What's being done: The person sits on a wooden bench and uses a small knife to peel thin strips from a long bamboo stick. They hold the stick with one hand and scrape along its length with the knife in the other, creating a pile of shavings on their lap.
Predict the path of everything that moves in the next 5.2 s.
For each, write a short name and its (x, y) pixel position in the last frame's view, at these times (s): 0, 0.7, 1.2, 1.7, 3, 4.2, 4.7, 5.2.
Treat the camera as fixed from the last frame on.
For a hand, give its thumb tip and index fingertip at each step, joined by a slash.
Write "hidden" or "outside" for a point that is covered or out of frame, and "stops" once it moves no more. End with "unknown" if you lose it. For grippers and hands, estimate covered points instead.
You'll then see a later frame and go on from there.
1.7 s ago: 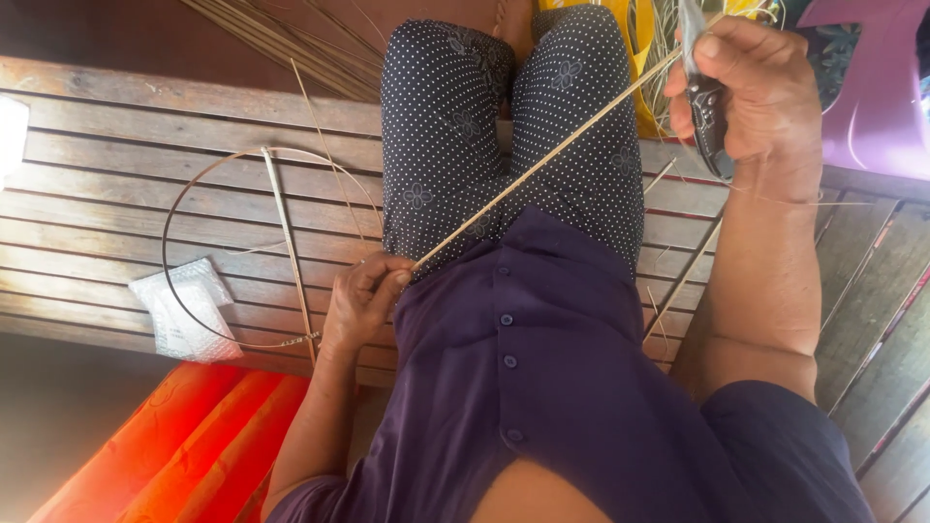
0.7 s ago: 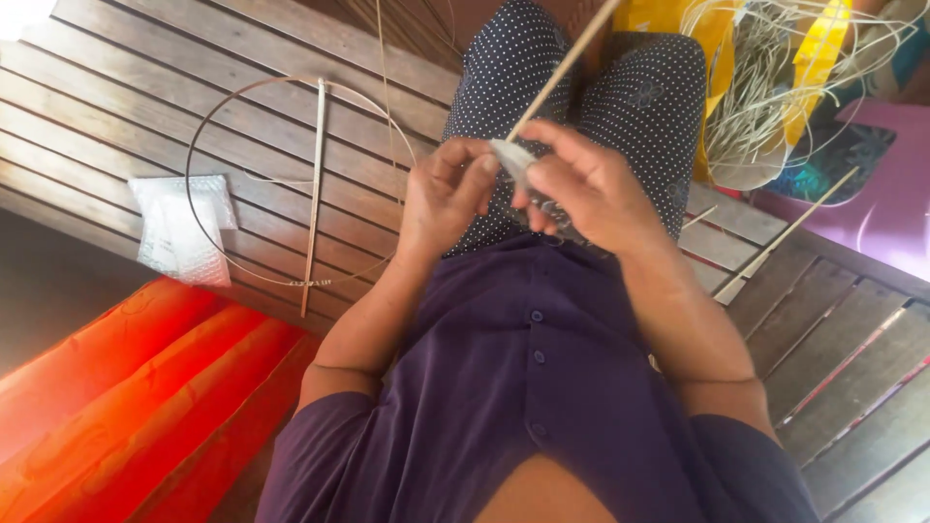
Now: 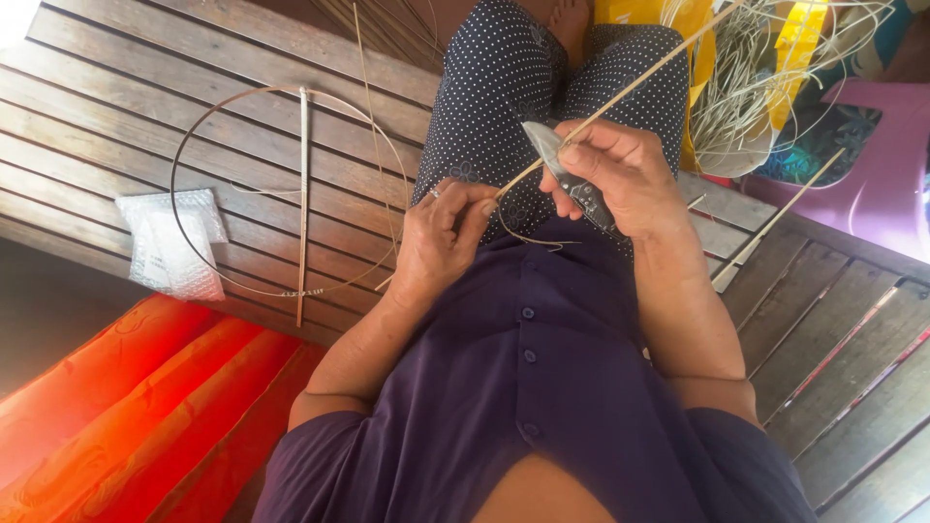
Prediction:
small knife with black handle: (568, 174) (680, 116) (589, 167) (546, 200) (727, 84) (595, 173) (674, 135) (722, 120)
long thin bamboo stick: (570, 138) (578, 146) (482, 100) (582, 125) (568, 146) (590, 131) (588, 144) (509, 100)
left hand: (492, 200)/(497, 195) (442, 238)/(445, 236) (421, 205)/(432, 207) (495, 208)/(504, 209) (406, 267)/(414, 269) (474, 222)/(484, 210) (431, 247)/(444, 234) (420, 214)/(427, 199)
right hand: (558, 154)/(543, 151) (679, 86)/(672, 101) (592, 155)/(575, 121) (543, 186)/(520, 177) (731, 29)/(719, 53) (588, 148)/(568, 147) (672, 105)/(649, 104) (725, 83)/(707, 57)

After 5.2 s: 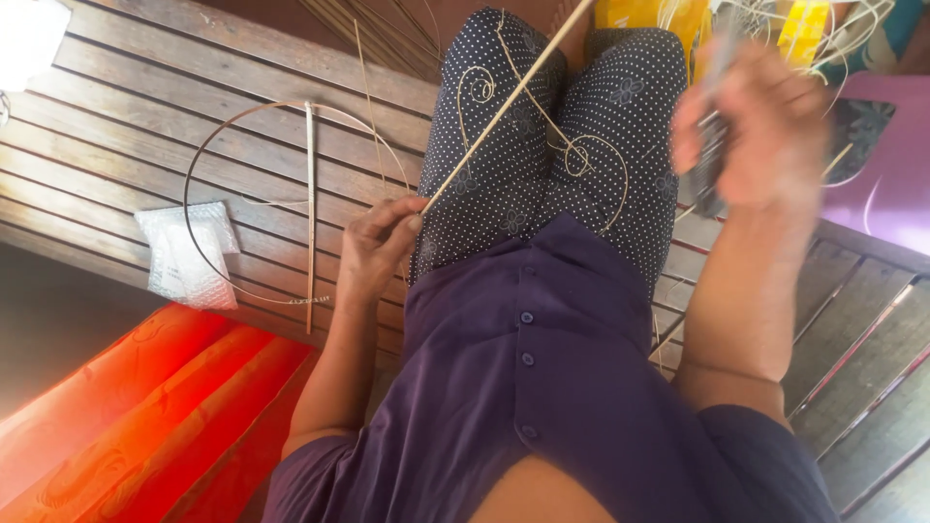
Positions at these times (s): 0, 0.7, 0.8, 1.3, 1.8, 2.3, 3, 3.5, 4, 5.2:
small knife with black handle: (713, 119) (545, 201) (562, 195) (628, 165) (542, 222) (593, 194) (698, 138) (564, 206) (577, 201) (658, 180)
long thin bamboo stick: (504, 108) (592, 121) (595, 123) (600, 137) (621, 123) (617, 138) (610, 149) (619, 122) (627, 134) (643, 157)
left hand: (420, 222)/(427, 207) (488, 217)/(488, 198) (483, 222)/(484, 205) (463, 241)/(465, 227) (496, 227)/(496, 213) (474, 248)/(477, 232) (435, 261)/(440, 248) (503, 225)/(508, 219) (497, 239)/(503, 235) (478, 257)/(484, 257)
right hand: (714, 83)/(695, 57) (538, 184)/(518, 174) (553, 174)/(533, 170) (625, 138)/(602, 142) (532, 209)/(507, 192) (590, 173)/(567, 170) (708, 107)/(680, 100) (564, 192)/(540, 169) (585, 189)/(558, 168) (663, 162)/(651, 158)

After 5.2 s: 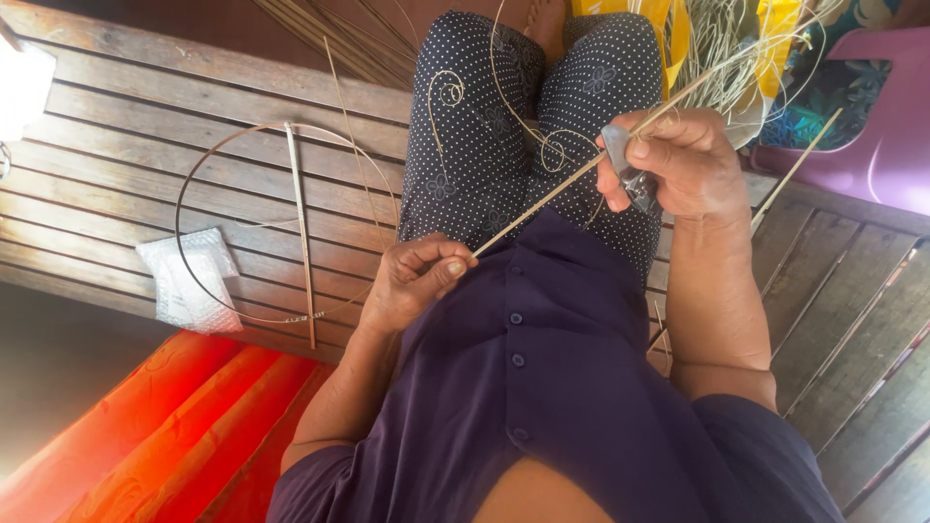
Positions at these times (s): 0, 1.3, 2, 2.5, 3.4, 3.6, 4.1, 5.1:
small knife with black handle: (629, 170) (515, 210) (587, 151) (685, 84) (588, 170) (629, 129) (542, 188) (600, 130)
long thin bamboo stick: (613, 148) (549, 123) (551, 144) (475, 149) (570, 139) (547, 158) (533, 88) (503, 180)
left hand: (461, 262)/(467, 261) (484, 208)/(486, 202) (459, 250)/(463, 245) (415, 251)/(418, 249) (472, 246)/(476, 244) (452, 257)/(457, 252) (468, 194)/(466, 188) (454, 227)/(452, 231)
right hand: (633, 151)/(619, 149) (507, 201)/(486, 186) (576, 127)/(571, 138) (664, 46)/(650, 57) (575, 146)/(559, 154) (620, 100)/(605, 109) (534, 164)/(519, 143) (591, 106)/(581, 114)

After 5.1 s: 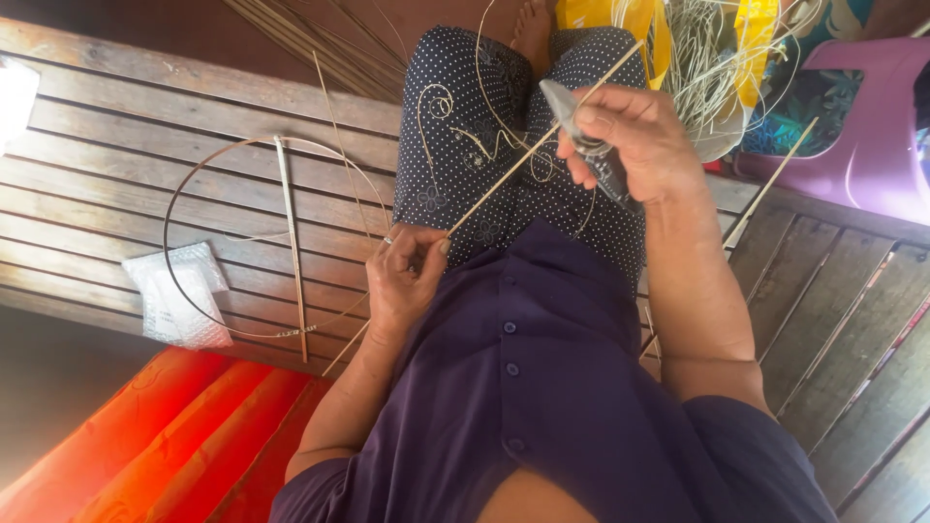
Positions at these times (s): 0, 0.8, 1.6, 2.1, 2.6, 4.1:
small knife with black handle: (584, 141) (489, 204) (611, 135) (504, 219) (531, 220) (558, 189)
long thin bamboo stick: (491, 192) (497, 148) (500, 166) (513, 112) (563, 128) (560, 133)
left hand: (444, 239)/(442, 242) (461, 192)/(457, 196) (422, 229)/(420, 231) (460, 207)/(460, 206) (480, 242)/(486, 243) (476, 236)/(478, 232)
right hand: (574, 118)/(565, 126) (479, 191)/(460, 181) (602, 102)/(594, 109) (502, 203)/(474, 173) (523, 209)/(494, 194) (544, 172)/(524, 171)

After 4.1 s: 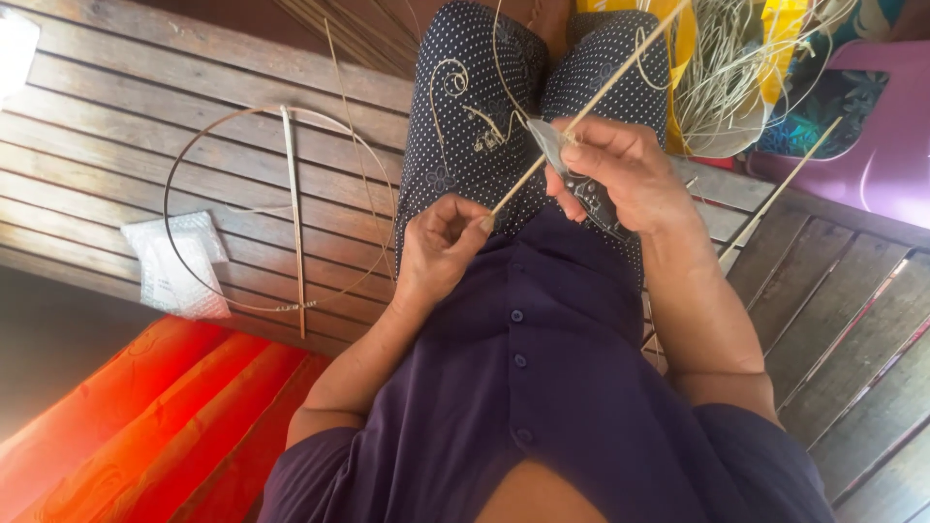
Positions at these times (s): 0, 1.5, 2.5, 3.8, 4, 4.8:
small knife with black handle: (573, 177) (613, 125) (613, 97) (620, 115) (530, 195) (575, 146)
long thin bamboo stick: (578, 119) (557, 135) (546, 120) (543, 138) (540, 120) (548, 130)
left hand: (485, 220)/(486, 217) (461, 241)/(458, 245) (465, 221)/(466, 227) (452, 240)/(453, 241) (475, 214)/(477, 216) (463, 239)/(464, 237)
right hand: (559, 158)/(539, 156) (597, 100)/(596, 111) (595, 67)/(593, 86) (600, 85)/(592, 96) (521, 173)/(502, 164) (568, 119)/(552, 119)

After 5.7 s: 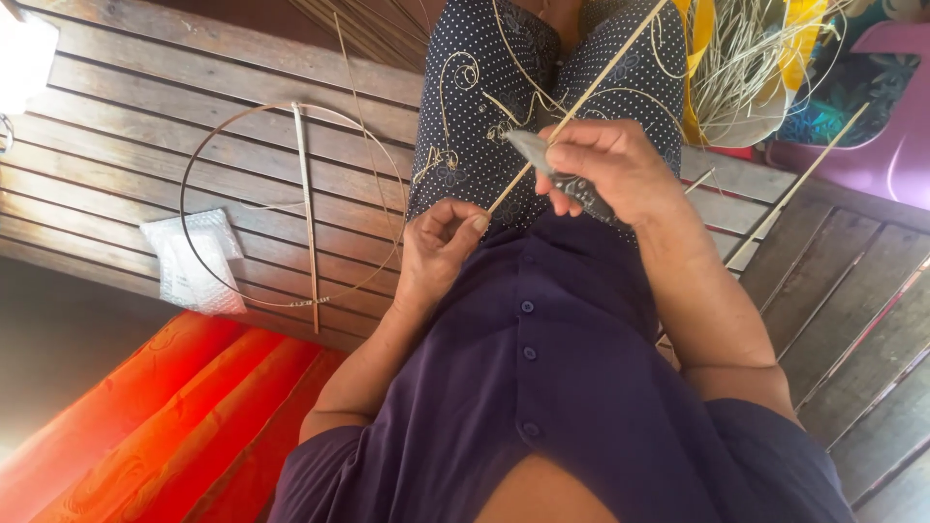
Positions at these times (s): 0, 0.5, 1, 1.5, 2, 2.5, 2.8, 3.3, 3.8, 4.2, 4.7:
small knife with black handle: (558, 174) (660, 82) (522, 217) (552, 179) (629, 112) (549, 186) (587, 149) (540, 192) (626, 118) (510, 205) (573, 149)
long thin bamboo stick: (570, 116) (557, 136) (567, 112) (564, 118) (557, 130) (565, 121) (564, 132) (556, 128) (565, 130) (562, 111) (560, 118)
left hand: (484, 218)/(486, 215) (450, 251)/(451, 251) (493, 211)/(495, 209) (488, 223)/(491, 225) (462, 245)/(465, 247) (481, 230)/(486, 235) (466, 250)/(473, 255) (472, 240)/(479, 245) (460, 247)/(462, 253) (484, 194)/(477, 192) (464, 204)/(462, 204)
right hand: (547, 158)/(532, 163) (648, 45)/(634, 52) (516, 206)/(493, 191) (540, 169)/(523, 171) (603, 87)/(598, 103) (541, 176)/(515, 168) (579, 128)/(554, 121) (537, 180)/(510, 172) (611, 95)/(608, 112) (497, 190)/(479, 178) (563, 122)/(548, 122)

